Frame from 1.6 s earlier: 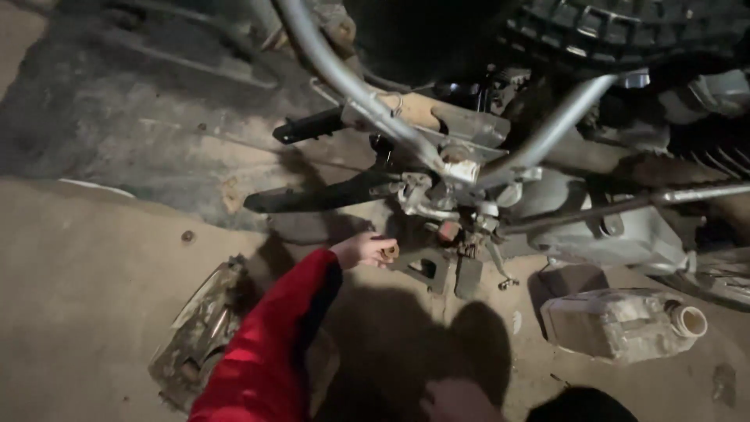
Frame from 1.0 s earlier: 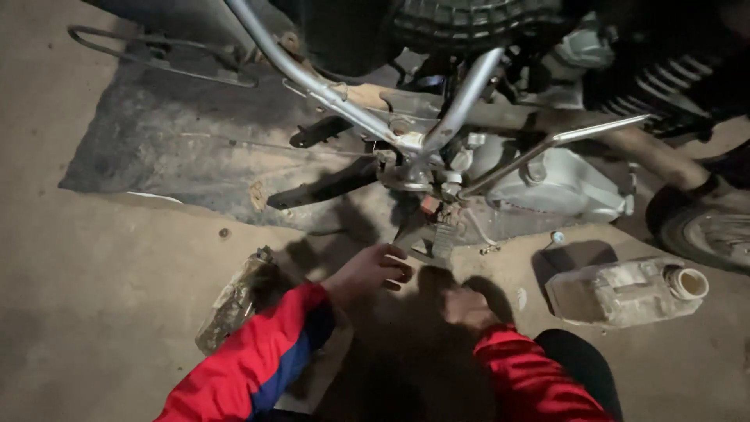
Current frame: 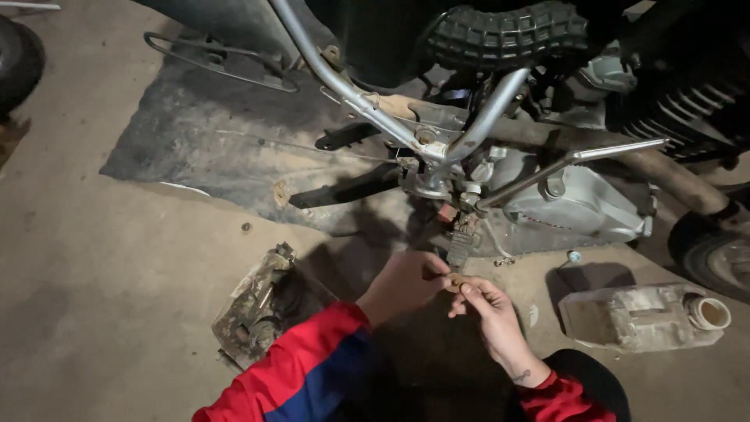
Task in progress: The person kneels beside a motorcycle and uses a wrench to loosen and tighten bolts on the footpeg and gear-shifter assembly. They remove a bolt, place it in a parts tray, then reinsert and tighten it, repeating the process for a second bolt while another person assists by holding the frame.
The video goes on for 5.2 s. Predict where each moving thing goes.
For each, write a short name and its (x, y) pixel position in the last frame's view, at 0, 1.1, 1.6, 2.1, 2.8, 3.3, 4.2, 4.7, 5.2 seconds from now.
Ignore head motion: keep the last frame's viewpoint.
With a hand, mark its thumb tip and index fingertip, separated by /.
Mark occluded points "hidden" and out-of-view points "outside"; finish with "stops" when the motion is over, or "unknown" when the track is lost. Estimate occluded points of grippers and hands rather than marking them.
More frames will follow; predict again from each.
long steel pivot bolt: hidden hidden hidden hidden hidden hidden (437, 314) (454, 249) (478, 271)
rusty flat washer: (455, 282) (457, 284) (449, 276) (464, 283) (461, 279) (477, 272) hidden hidden hidden
rusty flat washer: (458, 282) (461, 284) (478, 283) (472, 281) (461, 279) (477, 272) hidden hidden hidden
left hand: (446, 280)/(445, 273) (453, 283)/(451, 286) (449, 276)/(449, 281) (456, 285)/(456, 288) (466, 283)/(458, 296) (460, 271)/(469, 276) (404, 203)/(408, 192) (422, 214)/(426, 205) (442, 219)/(450, 214)
right hand: (466, 287)/(452, 283) (465, 297)/(464, 280) (478, 291)/(481, 280) (471, 292)/(480, 280) (419, 372)/(428, 372) (429, 382)/(432, 384) (423, 301)/(420, 279) (467, 295)/(461, 272) (476, 294)/(477, 272)

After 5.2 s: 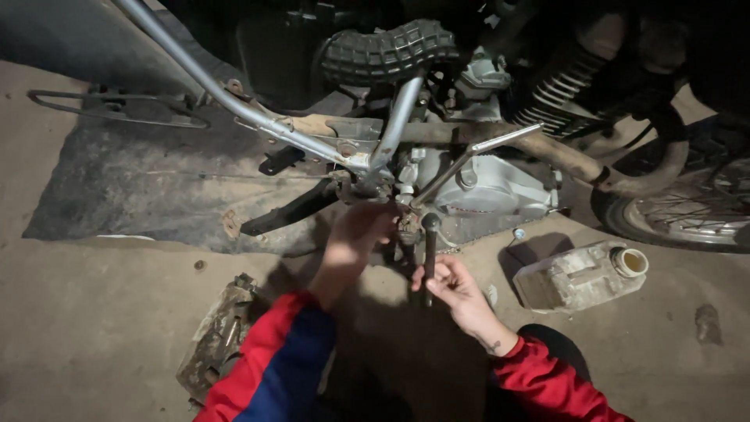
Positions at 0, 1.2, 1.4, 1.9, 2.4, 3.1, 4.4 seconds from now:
long steel pivot bolt: (430, 260) (438, 285) (442, 285) (444, 290) (446, 287) (440, 286) (388, 250)
rusty flat washer: hidden (421, 246) (424, 245) (428, 257) (441, 260) (442, 296) (442, 302)
rusty flat washer: hidden (421, 246) (424, 245) (428, 257) (441, 259) (442, 294) (441, 301)
left hand: (387, 219)/(394, 213) (419, 261)/(415, 251) (422, 260)/(417, 244) (431, 277)/(428, 254) (433, 278)/(432, 243) (436, 276)/(430, 260) (330, 195)/(337, 189)
right hand: (432, 282)/(430, 261) (439, 312)/(425, 296) (438, 307)/(427, 291) (436, 302)/(428, 290) (435, 303)/(425, 289) (430, 311)/(425, 298) (438, 317)/(444, 299)

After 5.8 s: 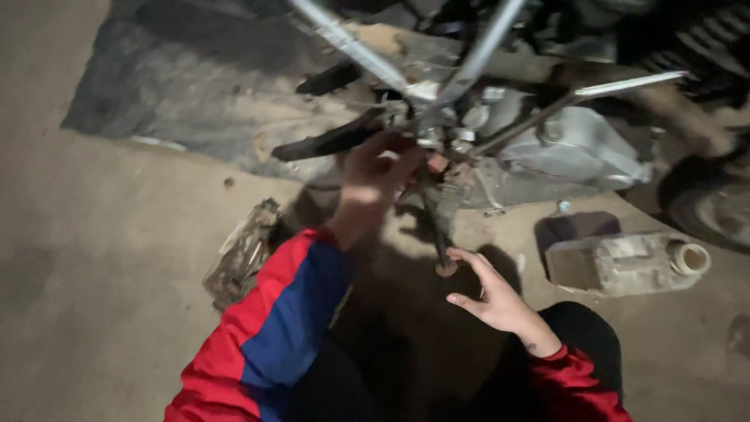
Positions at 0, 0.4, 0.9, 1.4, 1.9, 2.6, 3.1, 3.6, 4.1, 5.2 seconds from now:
long steel pivot bolt: (431, 211) (378, 244) (373, 266) (331, 283) (331, 283) (331, 283) (331, 283) (331, 283) (328, 258) (382, 239)
rusty flat washer: (445, 266) (397, 265) hidden hidden hidden hidden hidden hidden hidden hidden
rusty flat washer: (445, 266) (397, 265) hidden hidden hidden hidden hidden hidden hidden hidden
left hand: (412, 150)/(413, 142) (403, 225)/(401, 211) (354, 246)/(352, 245) (333, 280)/(327, 267) (300, 411)/(297, 404) (310, 415)/(303, 402) (316, 305)/(312, 297) (388, 279)/(382, 284) (381, 263)/(375, 273) (381, 269)/(375, 258)
right hand: (449, 298)/(451, 252) (429, 316)/(428, 274) (436, 380)/(419, 337) (439, 398)/(418, 358) outside/(384, 413) outside/(378, 405) outside/(369, 404) outside/(381, 398) (429, 402)/(406, 381) (404, 236)/(392, 235)

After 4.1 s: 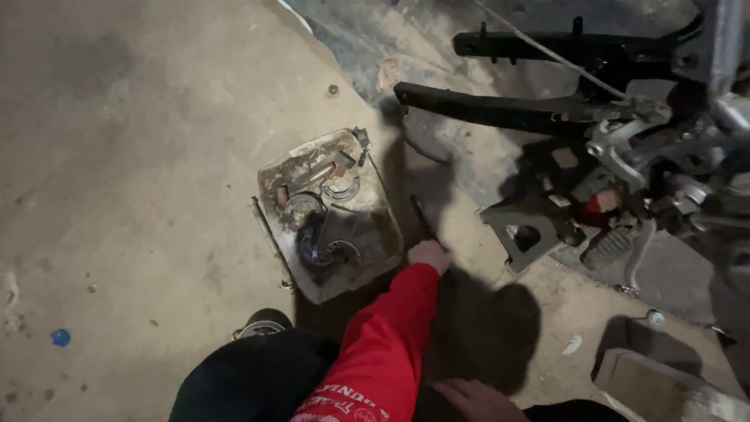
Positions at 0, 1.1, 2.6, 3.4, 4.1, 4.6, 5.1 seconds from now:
long steel pivot bolt: (427, 229) (731, 303) outside (652, 308) (702, 321) outside outside
rusty flat washer: hidden hidden (588, 302) (666, 248) (609, 262) (561, 263) (568, 266)
left hand: (451, 254)/(437, 260) (528, 284)/(516, 266) (582, 337)/(576, 298) (496, 272)/(485, 248) (532, 272)/(518, 249) (568, 284)/(554, 261) (566, 282)/(559, 261)
right hand: (449, 414)/(432, 381) (555, 259)/(539, 250) (586, 321)/(597, 283) (697, 263)/(673, 252) (622, 271)/(620, 249) (564, 282)/(567, 256) (567, 285)/(566, 262)

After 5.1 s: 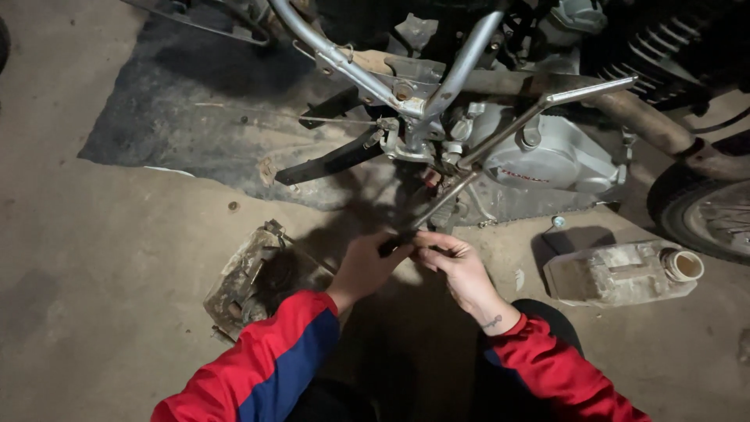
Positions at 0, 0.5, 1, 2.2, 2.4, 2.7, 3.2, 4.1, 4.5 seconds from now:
long steel pivot bolt: (431, 210) (433, 209) (436, 208) (423, 211) (424, 218) (413, 213) (403, 210) (391, 211) (386, 209)
rusty flat washer: (420, 240) (420, 241) (422, 241) (460, 209) (459, 208) (456, 207) (456, 208) hidden hidden
left hand: (410, 251)/(405, 240) (410, 247)/(405, 244) (412, 248)/(406, 244) (404, 252)/(398, 243) (405, 259)/(401, 248) (401, 257)/(393, 246) (397, 260)/(386, 249) (392, 261)/(380, 252) (388, 259)/(374, 256)
right hand: (424, 253)/(419, 238) (428, 249)/(421, 239) (430, 246)/(420, 238) (467, 213)/(464, 203) (467, 212)/(463, 202) (463, 212)/(459, 201) (463, 212)/(460, 200) (445, 144)/(444, 132) (449, 117)/(452, 116)

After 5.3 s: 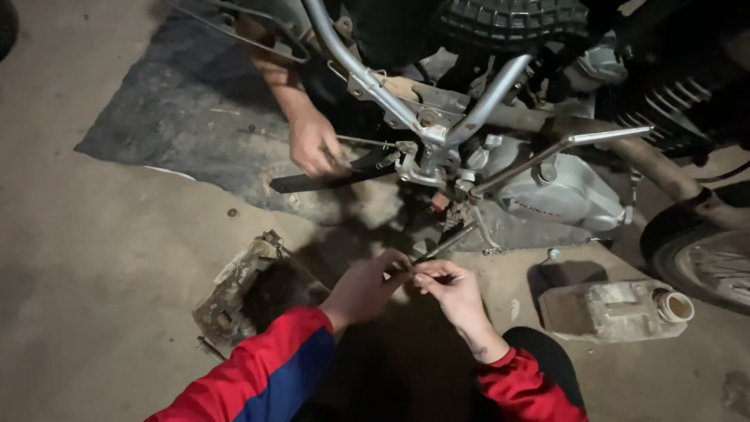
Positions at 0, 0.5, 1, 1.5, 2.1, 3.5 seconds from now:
long steel pivot bolt: (436, 250) (401, 247) (392, 268) (405, 272) (407, 278) (388, 257)
rusty flat washer: hidden (392, 277) (374, 298) (392, 299) (397, 304) (371, 285)
rusty flat washer: (420, 279) (404, 228) (387, 174) hidden hidden hidden
left hand: (413, 278)/(408, 268) (388, 276)/(390, 269) (374, 298)/(372, 295) (391, 300)/(389, 297) (395, 304)/(392, 298) (369, 293)/(370, 289)
right hand: (420, 278)/(418, 269) (402, 228)/(409, 226) (395, 179)/(400, 173) (473, 158)/(486, 145) (461, 152)/(468, 148) (468, 170)/(448, 167)

